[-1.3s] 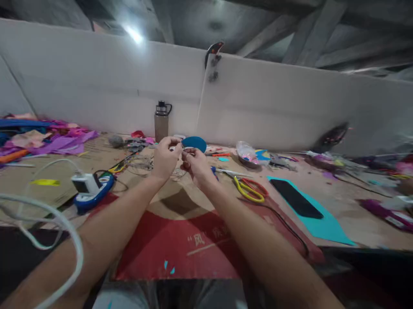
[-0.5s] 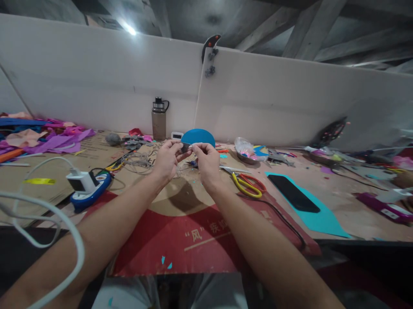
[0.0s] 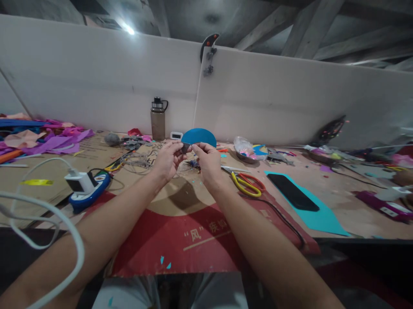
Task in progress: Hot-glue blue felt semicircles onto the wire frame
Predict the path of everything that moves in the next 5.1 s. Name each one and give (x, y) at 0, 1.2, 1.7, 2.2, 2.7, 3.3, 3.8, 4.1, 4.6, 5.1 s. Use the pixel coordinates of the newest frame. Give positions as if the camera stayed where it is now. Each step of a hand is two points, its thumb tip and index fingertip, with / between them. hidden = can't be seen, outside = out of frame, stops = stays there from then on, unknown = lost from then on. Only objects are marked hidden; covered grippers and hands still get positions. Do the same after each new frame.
blue felt semicircle on wire frame: (198, 137) (201, 137) (199, 135) (184, 136) (177, 140) (177, 137) (160, 130) stops
blue hot glue gun: (195, 163) (195, 163) (195, 163) (195, 163) (195, 163) (195, 163) (195, 163) (203, 167) (211, 139) (201, 144)
left hand: (184, 145)/(183, 143) (183, 144)/(185, 144) (189, 147)/(192, 148) (193, 151)/(193, 156) (194, 153)/(191, 157) (190, 148)/(185, 149) (172, 139)/(167, 140) (172, 140)/(171, 140) (173, 141)/(170, 142) (175, 142)/(173, 144)
right hand: (194, 145)/(192, 148) (192, 145)/(193, 148) (193, 147)/(192, 147) (193, 147)/(190, 149) (193, 150)/(188, 149) (196, 150)/(195, 150) (199, 157)/(198, 164) (203, 172)/(206, 172) (206, 152)/(209, 146) (198, 154)/(198, 143)

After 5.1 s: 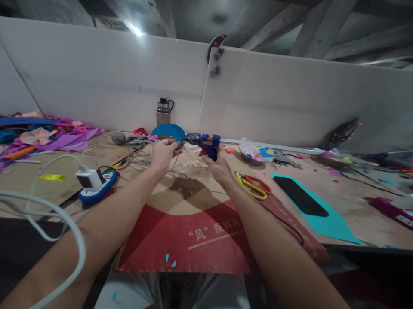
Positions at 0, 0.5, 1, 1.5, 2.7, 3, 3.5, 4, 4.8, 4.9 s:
blue felt semicircle on wire frame: (169, 131) (171, 130) (170, 129) (169, 129) (172, 129) (173, 130) (170, 128) (177, 132) (185, 133) (185, 134)
blue hot glue gun: (208, 143) (206, 144) (207, 143) (208, 142) (209, 142) (209, 142) (212, 141) (207, 165) stops
left hand: (180, 142)/(179, 144) (183, 142)/(182, 143) (182, 141)/(180, 143) (180, 140)/(179, 143) (183, 143)/(182, 143) (184, 143)/(182, 144) (181, 141)/(179, 143) (186, 145)/(184, 145) (196, 148)/(192, 149) (196, 148)/(192, 150)
right hand: (203, 154)/(204, 143) (203, 155)/(204, 141) (205, 155)/(204, 145) (207, 154)/(207, 142) (204, 154)/(206, 141) (204, 155)/(205, 143) (209, 153)/(210, 142) (207, 161)/(212, 163) (201, 149)/(200, 150) (203, 149)/(202, 150)

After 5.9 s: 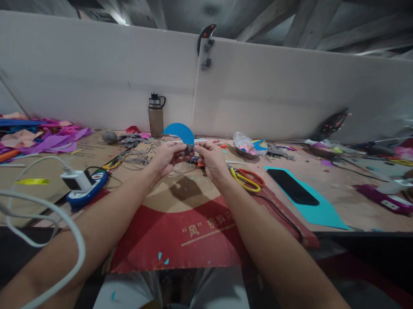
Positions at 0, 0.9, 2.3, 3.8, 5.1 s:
blue felt semicircle on wire frame: (180, 131) (202, 139) (202, 136) (179, 134) (172, 129)

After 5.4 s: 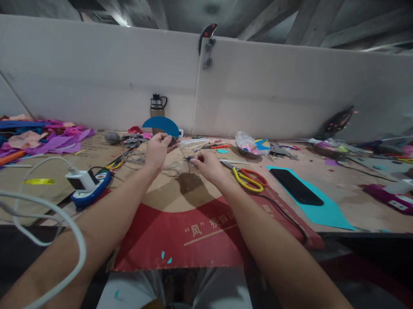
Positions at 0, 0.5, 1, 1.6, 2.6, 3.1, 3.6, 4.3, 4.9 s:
blue hot glue gun: (192, 159) (203, 162) (213, 145) (201, 141) (200, 141) (202, 141) (203, 140) (202, 140) (205, 159)
right hand: (190, 160)/(195, 164) (204, 167)/(211, 167) (208, 155)/(208, 152) (198, 150)/(197, 145) (199, 152)/(199, 141) (200, 151)/(200, 141) (199, 151)/(200, 139) (199, 151)/(200, 142) (206, 158)/(211, 160)

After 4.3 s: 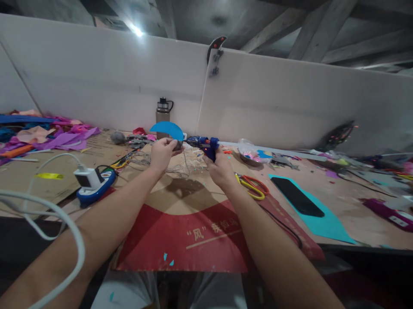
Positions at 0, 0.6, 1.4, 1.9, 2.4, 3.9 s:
blue felt semicircle on wire frame: (168, 129) (174, 129) (183, 133) (186, 134) (193, 137) (207, 144)
blue hot glue gun: (208, 145) (209, 163) (202, 163) stops
left hand: (178, 140)/(177, 143) (182, 141)/(181, 143) (193, 145)/(190, 147) (194, 146)/(191, 149) (196, 150)/(192, 150) (196, 148)/(194, 149)
right hand: (204, 155)/(205, 146) (209, 162)/(214, 165) (202, 149)/(200, 150) (203, 148)/(200, 149) unknown

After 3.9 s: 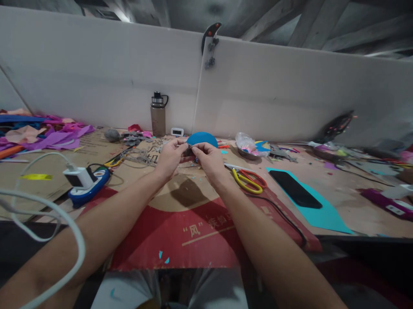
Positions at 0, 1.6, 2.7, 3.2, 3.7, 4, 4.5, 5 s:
blue felt semicircle on wire frame: (202, 139) (182, 128) (172, 128) (177, 129) (183, 128) stops
blue hot glue gun: (197, 160) (212, 150) (216, 130) (208, 135) (200, 140) stops
left hand: (191, 144)/(189, 144) (169, 133)/(168, 134) (160, 135)/(161, 135) (168, 136)/(168, 138) (172, 135)/(170, 136) (173, 135)/(172, 136) (175, 137)/(174, 138) (172, 135)/(171, 136)
right hand: (193, 147)/(192, 149) (209, 156)/(209, 157) (209, 144)/(214, 138) unknown

